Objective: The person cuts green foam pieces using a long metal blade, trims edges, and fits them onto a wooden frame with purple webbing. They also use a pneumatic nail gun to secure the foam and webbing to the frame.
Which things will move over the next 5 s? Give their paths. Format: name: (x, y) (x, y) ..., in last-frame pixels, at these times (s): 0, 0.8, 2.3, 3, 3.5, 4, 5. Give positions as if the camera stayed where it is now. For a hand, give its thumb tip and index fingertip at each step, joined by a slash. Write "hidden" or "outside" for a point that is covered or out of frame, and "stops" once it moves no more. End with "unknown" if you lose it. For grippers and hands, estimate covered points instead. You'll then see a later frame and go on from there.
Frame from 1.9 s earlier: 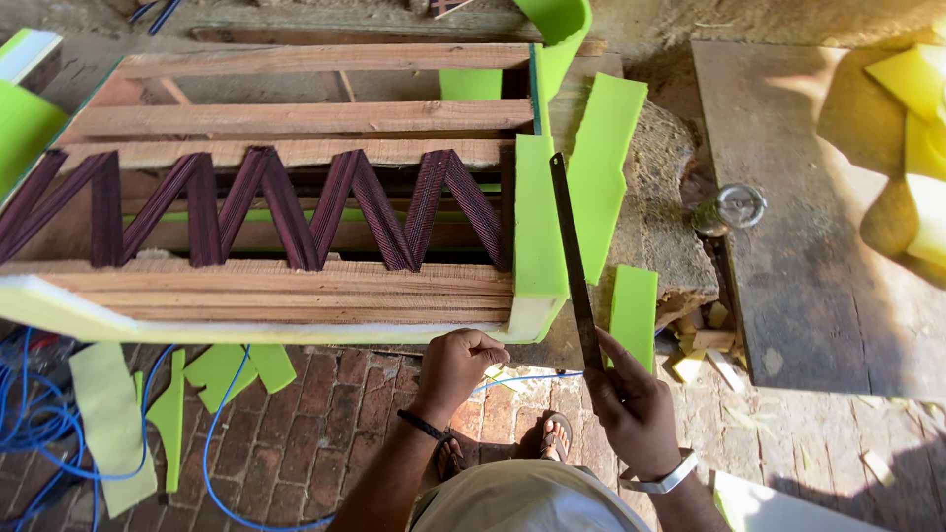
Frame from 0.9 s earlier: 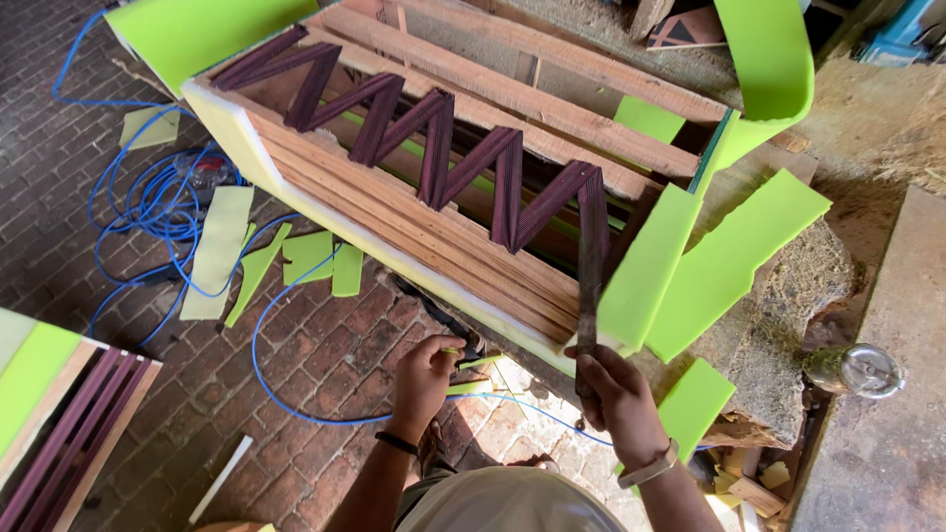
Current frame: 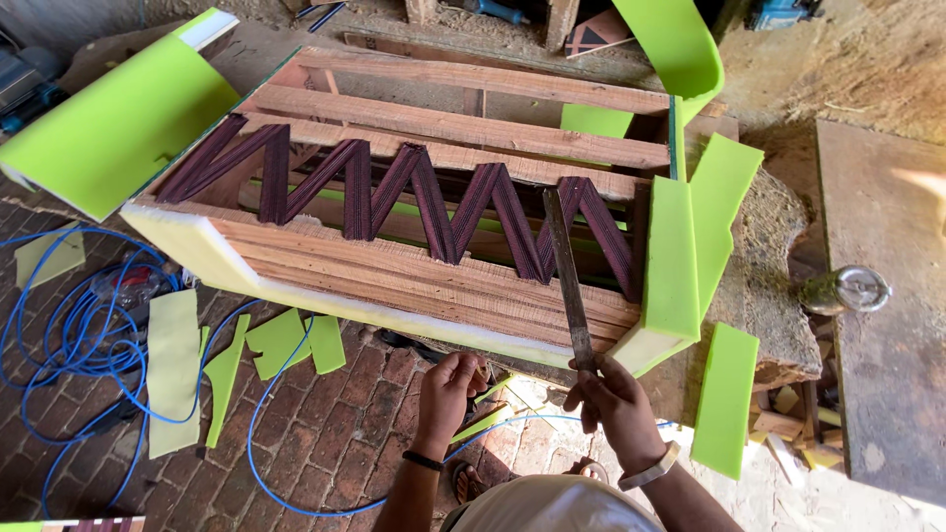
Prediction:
long metal blade: (569, 281) (743, 264) (704, 306) (673, 353) (688, 349) (729, 355) (688, 350)
left hand: (472, 358)/(481, 364) (540, 380)/(527, 378) (685, 272)/(643, 222) (673, 266)/(634, 231) (600, 380)/(556, 358) (615, 376)/(553, 355) (582, 402)/(574, 421)
right hand: (586, 371)/(571, 367) (670, 370)/(654, 378) (674, 363)/(670, 391) (655, 413)/(670, 430) (676, 413)/(684, 426) (723, 427)/(729, 441) (682, 414)/(681, 422)

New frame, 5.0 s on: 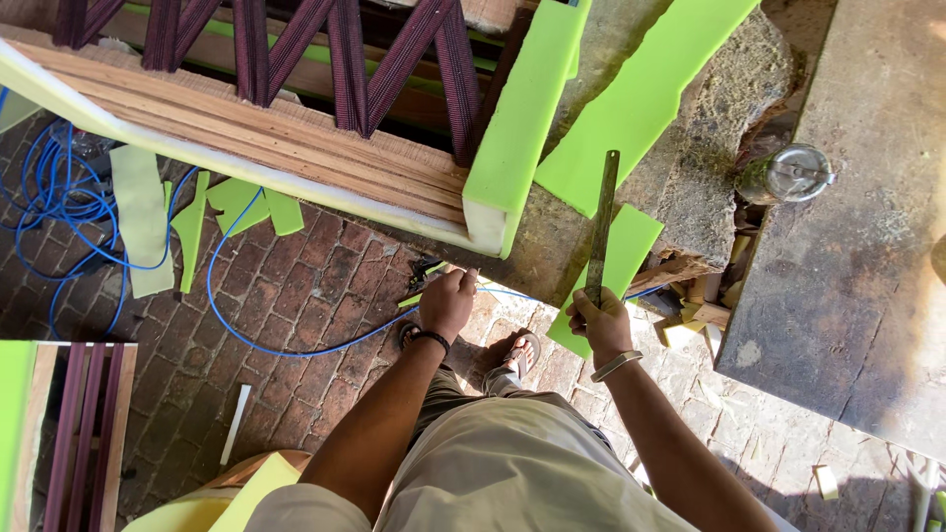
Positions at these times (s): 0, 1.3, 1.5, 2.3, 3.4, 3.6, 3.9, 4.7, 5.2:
long metal blade: (602, 229) (603, 223) (603, 225) (644, 164) (599, 81) (584, 98) (563, 123) (444, 267) outside
short green foam strip: (609, 275) (609, 275) (591, 281) (584, 253) (455, 342) (440, 358) (443, 366) (414, 466) outside
long jagged green foam strip: (645, 100) (645, 100) (645, 100) (645, 100) (645, 100) (648, 75) (636, 82) (414, 349) outside
left hand: (479, 272)/(471, 289) (494, 303)/(491, 293) (479, 314)/(475, 313) (434, 325)/(444, 299) (454, 368)/(466, 351) (446, 383)/(462, 373) (449, 397)/(464, 374) (421, 508)/(415, 469) outside
right hand: (577, 293)/(576, 301) (598, 286)/(607, 285) (600, 282)/(606, 283) (610, 281)/(597, 277) (621, 153)/(613, 152) (629, 118)/(622, 116) (636, 96)/(632, 95) (475, 353)/(450, 350) outside

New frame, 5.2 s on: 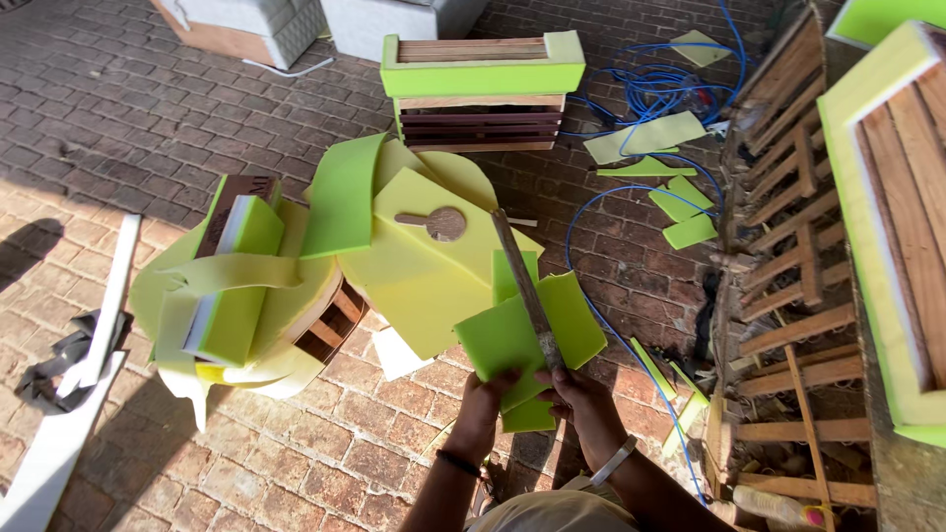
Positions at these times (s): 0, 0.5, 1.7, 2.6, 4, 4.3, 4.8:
long metal blade: (528, 296) (589, 258) (564, 190) (555, 147) (699, 75) (667, 51) (587, 4)
short green foam strip: (520, 340) (510, 282) (443, 192) (364, 264) stops
long jagged green foam strip: (529, 334) (512, 273) (439, 202) (379, 207) stops
left hand: (514, 373)/(523, 362) (523, 308)/(521, 302) (450, 203)/(448, 203) (431, 280)/(430, 277) (579, 120)/(579, 119) (562, 100)/(563, 97) (509, 76)/(509, 74)
right hand: (561, 369)/(544, 370) (614, 312)/(593, 319) (598, 225)/(583, 237) (571, 207)/(559, 214) (704, 119)/(691, 123) (675, 90)/(663, 95) (616, 44)/(607, 50)

